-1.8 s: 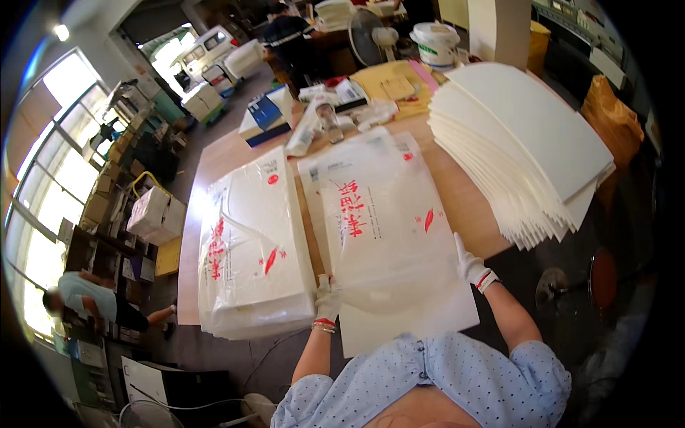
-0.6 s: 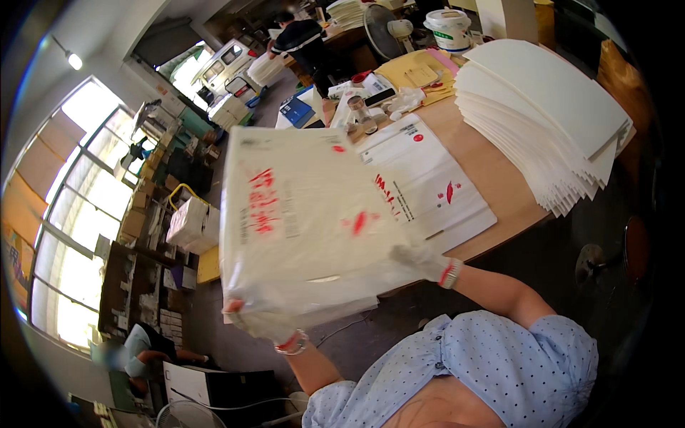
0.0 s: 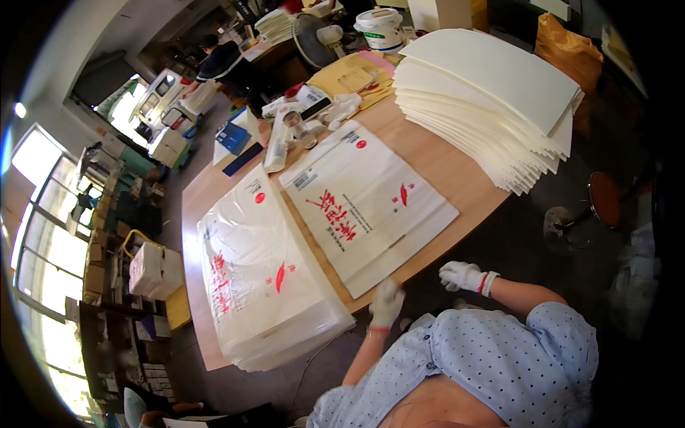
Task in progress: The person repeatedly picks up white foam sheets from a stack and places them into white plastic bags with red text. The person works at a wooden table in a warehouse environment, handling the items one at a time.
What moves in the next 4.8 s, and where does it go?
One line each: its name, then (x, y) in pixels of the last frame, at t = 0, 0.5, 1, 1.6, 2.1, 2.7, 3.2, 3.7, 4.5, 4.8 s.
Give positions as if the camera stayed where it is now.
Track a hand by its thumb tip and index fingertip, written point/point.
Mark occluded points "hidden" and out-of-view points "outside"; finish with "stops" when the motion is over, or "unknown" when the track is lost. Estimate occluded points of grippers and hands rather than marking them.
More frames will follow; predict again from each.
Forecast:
white plastic bag with red text: (366, 205) (383, 181) (363, 174) (404, 193) (383, 201) (383, 201) (353, 199) (361, 197) (393, 227) (414, 245)
white foam sheet: (492, 73) (492, 73) (492, 73) (509, 69) (508, 131) (504, 163) (431, 231) (399, 238) (410, 253) (414, 251)
left hand: (399, 291)/(397, 286) (390, 227)/(389, 233) (353, 191)/(351, 185) (362, 196)/(342, 175) (471, 184)/(474, 178) (435, 222)/(414, 189) (375, 172)/(376, 161) (401, 235)/(401, 219) (370, 313)/(367, 313) (402, 337)/(398, 339)
right hand: (443, 276)/(441, 276) (421, 264)/(416, 268) (383, 235)/(381, 230) (538, 130)/(540, 100) (532, 201)/(524, 189) (511, 222)/(516, 212) (470, 252)/(469, 245) (427, 184)/(422, 166) (482, 238)/(475, 219) (497, 275)/(495, 267)

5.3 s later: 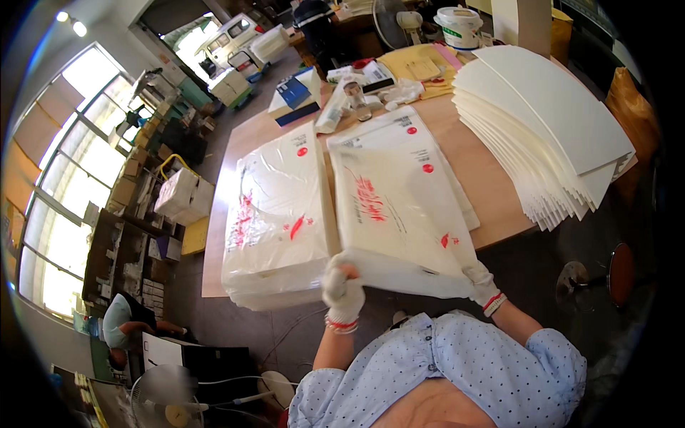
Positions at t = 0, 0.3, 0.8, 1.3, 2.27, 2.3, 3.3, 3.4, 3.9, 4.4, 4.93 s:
white plastic bag with red text: (396, 214) (277, 199) (276, 209) stops
white foam sheet: (396, 214) (278, 194) (277, 211) (277, 211) hidden hidden hidden hidden hidden hidden hidden
white plastic bag with red text: (391, 131) (391, 131) (391, 131) (397, 174) (409, 180) (414, 180) (399, 184) (399, 184) (401, 173) (417, 172) (417, 196)
white foam sheet: (557, 105) (557, 105) (557, 105) (557, 105) (557, 105) (557, 105) (537, 179) (532, 196) (445, 231) (431, 226) (422, 233)
left hand: (352, 274)/(353, 279) (202, 279)/(200, 270) (388, 287)/(387, 281) (412, 221)/(409, 224) (386, 179)/(377, 154) (385, 179)/(375, 152) (490, 292)/(498, 255) (442, 224)/(431, 197) (389, 152)/(397, 143) (433, 236)/(442, 214) (360, 255)/(356, 251)
right hand: (464, 267)/(459, 259) (351, 251)/(346, 250) (428, 287)/(426, 289) (440, 260)/(437, 264) (523, 190)/(523, 177) (550, 175)/(550, 161) (510, 243)/(514, 236) (518, 253)/(525, 241) (482, 272)/(485, 271) (473, 196)/(479, 185) (483, 238)/(487, 215)

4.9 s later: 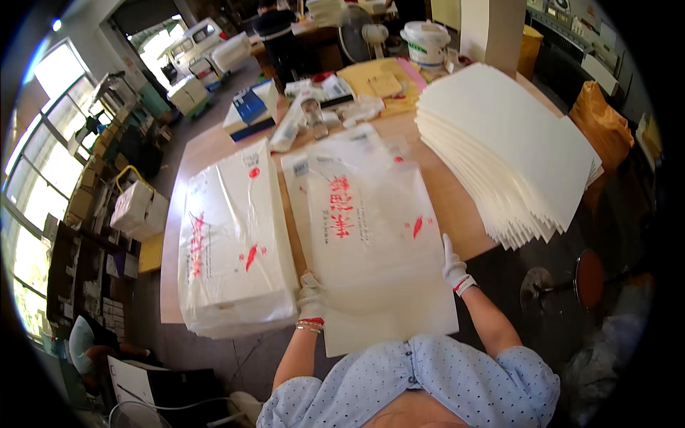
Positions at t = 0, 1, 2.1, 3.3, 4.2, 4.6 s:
white plastic bag with red text: (375, 219) (379, 245) (226, 241) (222, 236) stops
white foam sheet: (380, 257) (379, 245) (226, 241) (224, 235) (224, 235) hidden
white plastic bag with red text: (326, 150) (326, 150) (326, 150) (354, 212) (355, 196) (367, 217)
left hand: (317, 281)/(313, 276) (322, 327)/(319, 326) (172, 303)/(164, 302) (372, 256)/(366, 256) (346, 192)/(346, 178) (334, 209)/(325, 185)
right hand: (444, 258)/(447, 235) (468, 278)/(463, 283) (283, 280)/(294, 277) (450, 290)/(451, 284) (355, 231)/(357, 226) (507, 232)/(513, 217)

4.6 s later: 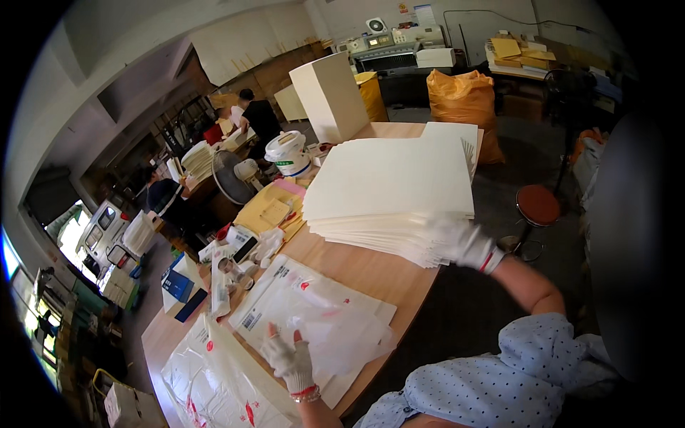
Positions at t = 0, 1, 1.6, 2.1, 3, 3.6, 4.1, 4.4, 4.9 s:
white plastic bag with red text: (321, 326) (316, 325) (313, 328) (309, 298) (367, 333) (334, 335) (220, 399) (219, 391) (219, 391)
white foam sheet: (391, 177) (417, 251) (408, 252) (371, 316) (372, 337) (336, 331) (220, 397) stops
white plastic bag with red text: hidden hidden hidden (268, 301) (268, 301) (268, 301) (268, 301) (268, 301) (308, 320)
left hand: (292, 335)/(274, 322) (406, 322)/(397, 299) (295, 315)/(295, 304) (388, 303)/(377, 287) (390, 426)/(386, 423) (330, 406)/(331, 408) outside (361, 407)/(358, 406) (349, 350)/(347, 356)
right hand: (433, 257)/(429, 244) (478, 252)/(464, 256) (465, 311)/(461, 309) (390, 299)/(384, 291) (462, 324)/(448, 306) (419, 332)/(412, 330) outside (387, 378)/(386, 378) (388, 353)/(388, 355)

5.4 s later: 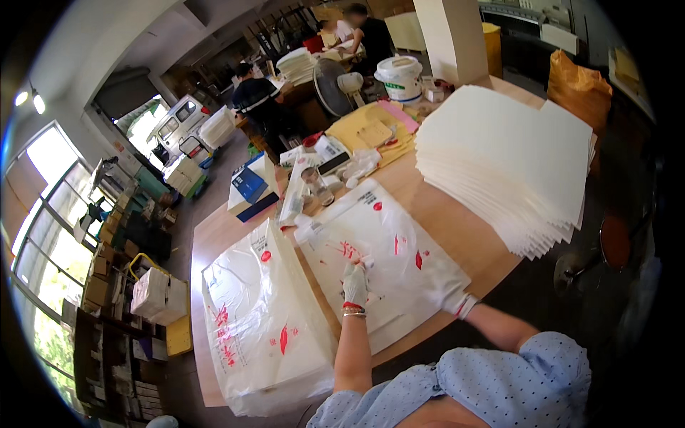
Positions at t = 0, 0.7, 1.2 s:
white plastic bag with red text: (377, 257) (425, 263) (412, 271)
white foam sheet: (508, 144) (535, 145) (558, 214)
left hand: (360, 263)/(363, 259) (389, 270)/(378, 251) (503, 257)/(505, 252)
right hand: (420, 283)/(415, 276) (570, 227)/(572, 195) (561, 280)/(555, 269)

